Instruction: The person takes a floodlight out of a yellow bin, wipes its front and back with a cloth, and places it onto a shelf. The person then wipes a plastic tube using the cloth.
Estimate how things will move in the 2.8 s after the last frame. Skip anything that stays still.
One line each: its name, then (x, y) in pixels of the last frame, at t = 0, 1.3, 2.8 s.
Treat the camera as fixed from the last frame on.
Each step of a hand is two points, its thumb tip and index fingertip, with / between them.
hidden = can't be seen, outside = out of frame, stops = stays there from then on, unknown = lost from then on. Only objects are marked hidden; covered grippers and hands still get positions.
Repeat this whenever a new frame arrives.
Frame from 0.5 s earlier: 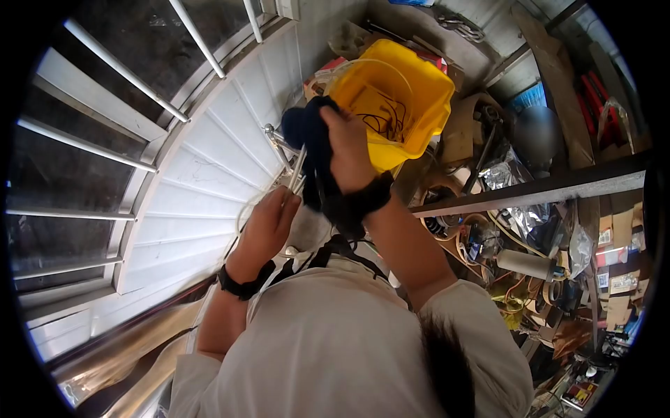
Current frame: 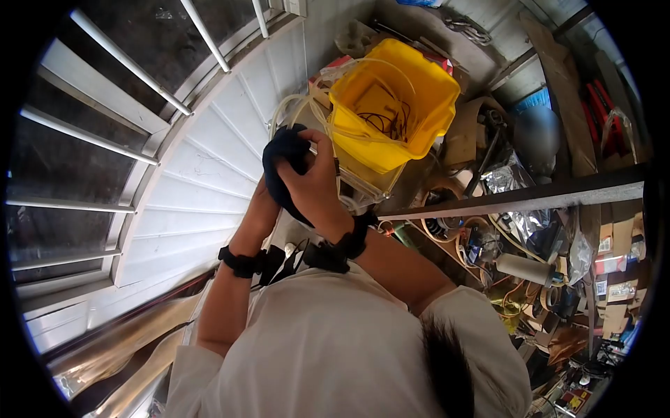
dark navy cloth: (285, 165) (314, 163) (352, 182)
coiled translucent plastic tube: (304, 117) (281, 162) (286, 147)
left hand: (286, 173)/(294, 157) (273, 171)/(281, 180) (272, 146)/(262, 126)
right hand: (279, 157)/(301, 132) (305, 152)/(317, 144) (375, 182)/(372, 168)

